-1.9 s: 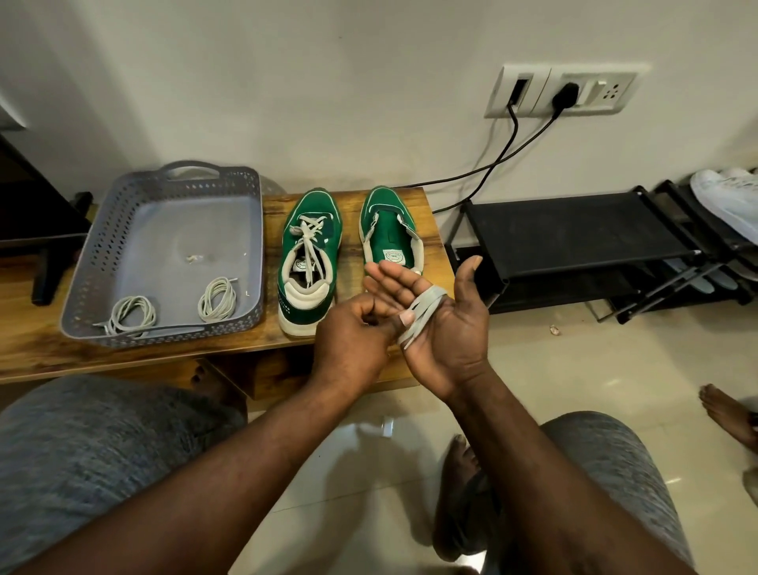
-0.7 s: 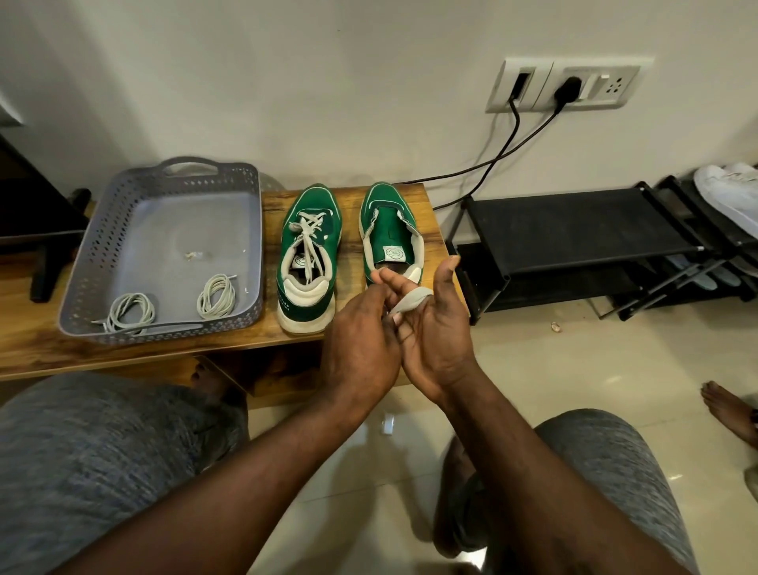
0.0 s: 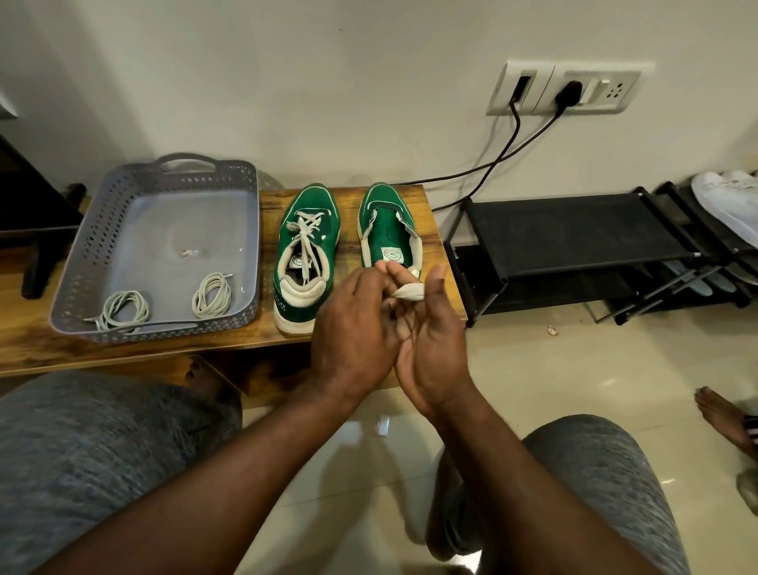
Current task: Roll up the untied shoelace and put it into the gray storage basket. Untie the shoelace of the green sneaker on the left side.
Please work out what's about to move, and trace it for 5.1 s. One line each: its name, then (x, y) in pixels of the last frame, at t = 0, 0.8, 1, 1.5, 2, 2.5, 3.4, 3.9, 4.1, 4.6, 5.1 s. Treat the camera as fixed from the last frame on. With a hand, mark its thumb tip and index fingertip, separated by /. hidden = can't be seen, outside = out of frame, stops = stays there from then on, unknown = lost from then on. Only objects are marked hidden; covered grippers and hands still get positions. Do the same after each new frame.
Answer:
coiled white shoelace: (406, 293) (374, 277) (369, 282) (369, 293) (290, 274) (191, 215) (167, 196) (155, 211) stops
left hand: (387, 297)/(387, 297) (355, 277)/(359, 270) (344, 260)/(345, 257) (360, 274)/(357, 272) (266, 262)/(268, 255) (169, 208)/(176, 202) (137, 201)/(137, 200) (171, 200)/(185, 198) (207, 224)/(218, 212) (308, 301)/(312, 263) (334, 296)/(333, 275)
right hand: (435, 265)/(381, 271) (390, 272)/(358, 273) (407, 282)/(374, 285) (379, 276)/(379, 260) (288, 229)/(295, 229) (181, 189)/(195, 182) (174, 188)/(168, 186) (204, 190)/(189, 188) (228, 211)/(216, 211) (353, 301)/(350, 272) (385, 301)/(386, 266)

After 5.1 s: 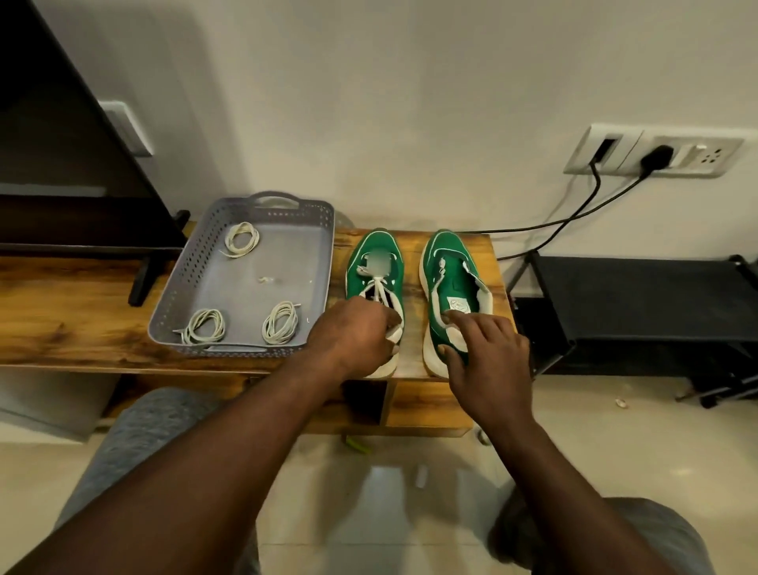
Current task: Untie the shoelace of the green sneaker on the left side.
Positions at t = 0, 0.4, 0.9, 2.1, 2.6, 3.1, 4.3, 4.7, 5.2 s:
green sneaker with laces: (375, 299) (388, 299) (390, 308) stops
green sneaker without laces: (457, 296) (483, 294) (464, 276) stops
white sneaker shoelace: (377, 286) (377, 286) (394, 283) (396, 283) (394, 281) (397, 283) (395, 272) (409, 281) (410, 286)
left hand: (397, 341)/(397, 319) (417, 343)/(411, 323) (373, 272)/(389, 248) (393, 277)/(399, 260) (381, 277)/(385, 262) (380, 286)/(394, 271) (359, 232)/(321, 211) (389, 294)/(400, 275) (388, 291)/(403, 279)
right hand: (446, 351)/(451, 316) (479, 342)/(474, 315) (444, 300)/(448, 291) (412, 302)/(404, 269) (413, 303)/(400, 279) (407, 300)/(403, 283) (450, 241)/(462, 225) (394, 301)/(419, 263) (417, 292)/(432, 265)

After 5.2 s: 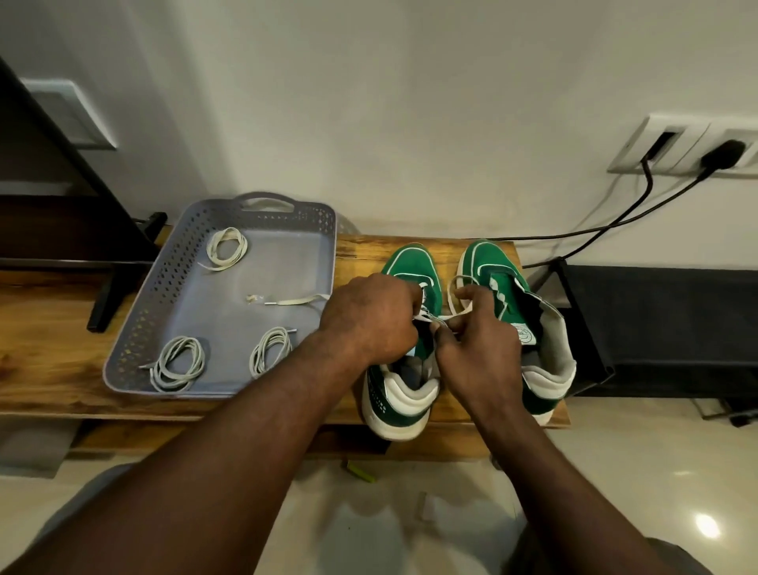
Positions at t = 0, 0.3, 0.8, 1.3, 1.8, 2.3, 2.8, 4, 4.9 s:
white sneaker shoelace: (428, 312) (430, 318) (422, 316) (421, 315) (425, 313) (408, 300) (415, 294) (422, 305) (423, 305)
left hand: (403, 323)/(421, 306) (403, 325)/(422, 322) (425, 310)/(415, 307) (436, 300)/(414, 314) (428, 303)/(415, 319) (392, 280)/(379, 259) (400, 333)/(388, 268) (400, 327)/(383, 292) (402, 329)/(396, 285)
right hand: (437, 323)/(457, 289) (446, 327)/(457, 294) (446, 328)/(456, 303) (449, 326)/(453, 300) (449, 322)/(454, 302) (448, 324)/(444, 297) (437, 345)/(414, 314) (454, 300)/(443, 315) (413, 322)/(421, 323)

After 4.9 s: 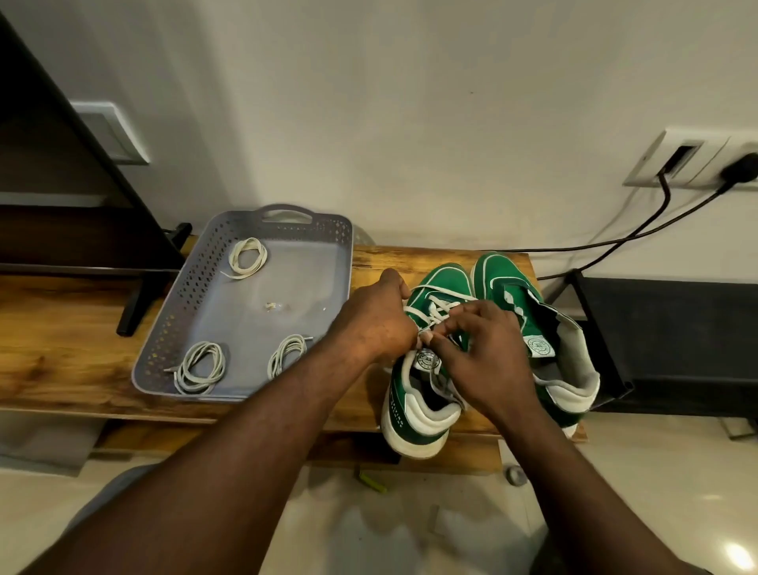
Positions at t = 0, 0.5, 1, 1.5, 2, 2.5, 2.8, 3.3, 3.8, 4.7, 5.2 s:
green sneaker with laces: (429, 360) (428, 361) (428, 363) (429, 362) (423, 372) (427, 373) (430, 373) (426, 375) (426, 371) (422, 371) (417, 371)
white sneaker shoelace: (437, 315) (439, 318) (443, 322) (456, 307) (443, 326) (444, 320) (449, 321) (443, 323) (445, 318) (440, 325) (421, 329)
left hand: (416, 339)/(410, 295) (411, 331)/(413, 296) (423, 340)/(443, 319) (429, 343)/(448, 326) (425, 348)/(430, 336) (448, 341)/(443, 335) (447, 323)/(443, 321) (457, 337)/(434, 343) (453, 330)/(434, 349) (441, 332)/(428, 348) (430, 308)/(414, 309)
right hand: (428, 332)/(435, 334) (487, 288)/(484, 283) (432, 379)/(457, 334) (472, 324)/(490, 289) (458, 348)/(463, 324) (465, 340)/(470, 327) (461, 339)/(463, 339) (465, 338)/(466, 338) (466, 335)/(467, 332) (463, 336)/(462, 341) (454, 333)/(454, 333)

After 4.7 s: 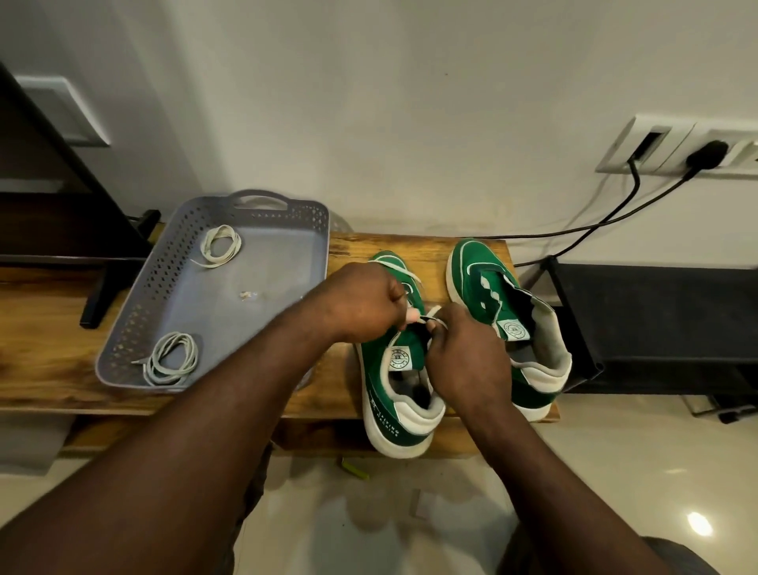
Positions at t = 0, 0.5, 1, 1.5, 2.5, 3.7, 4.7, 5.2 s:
white sneaker shoelace: (416, 308) (397, 314) (412, 305) (401, 303) (414, 306) (410, 313) stops
left hand: (417, 315)/(404, 331) (406, 292)/(390, 294) (397, 315)/(404, 304) (377, 272)/(377, 248) (384, 314)/(380, 314) (382, 314)/(382, 315) (388, 317)/(397, 292) (386, 328)/(413, 313)
right hand: (439, 320)/(439, 324) (431, 316)/(430, 317) (433, 317)/(437, 310) (433, 323)/(431, 301) (407, 325)/(406, 326) (404, 316)/(406, 316) (446, 294)/(460, 280) (429, 327)/(438, 301)

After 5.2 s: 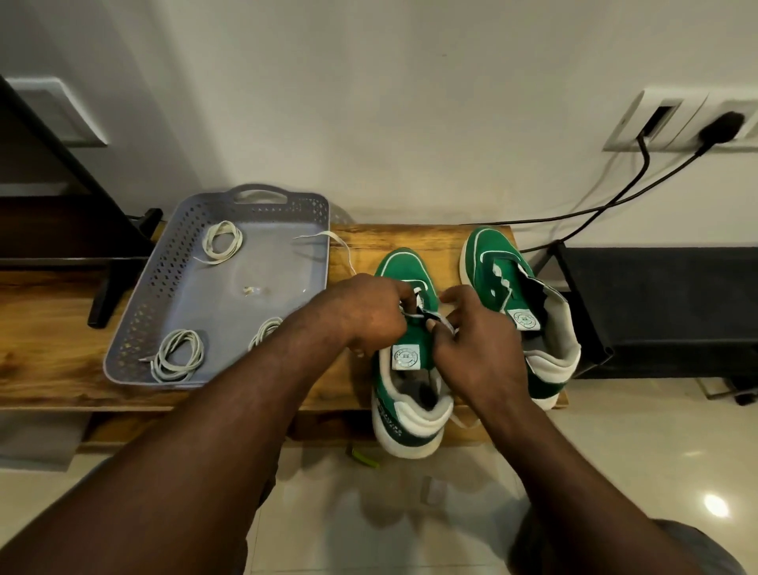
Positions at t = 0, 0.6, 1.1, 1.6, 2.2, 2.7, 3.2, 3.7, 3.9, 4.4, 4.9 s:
white sneaker shoelace: (419, 306) (419, 310) (426, 307) (421, 306) (433, 299) (415, 300) (426, 304) (395, 303) (413, 301) (406, 300) (411, 304)
left hand: (391, 319)/(418, 303) (394, 326)/(412, 311) (431, 295)/(421, 305) (424, 294)/(414, 312) (424, 295)/(424, 309) (405, 306)/(401, 287) (425, 302)/(423, 307) (383, 240)/(384, 231) (399, 275)/(391, 246) (392, 318)/(390, 323) (392, 322)/(391, 320)
right hand: (435, 318)/(443, 291) (441, 319)/(440, 292) (444, 320)/(440, 295) (449, 316)/(450, 293) (446, 316)/(447, 291) (445, 314)/(447, 292) (446, 316)/(449, 294) (444, 319)/(438, 299) (438, 320)/(433, 298) (413, 331)/(414, 302) (409, 326)/(412, 316)

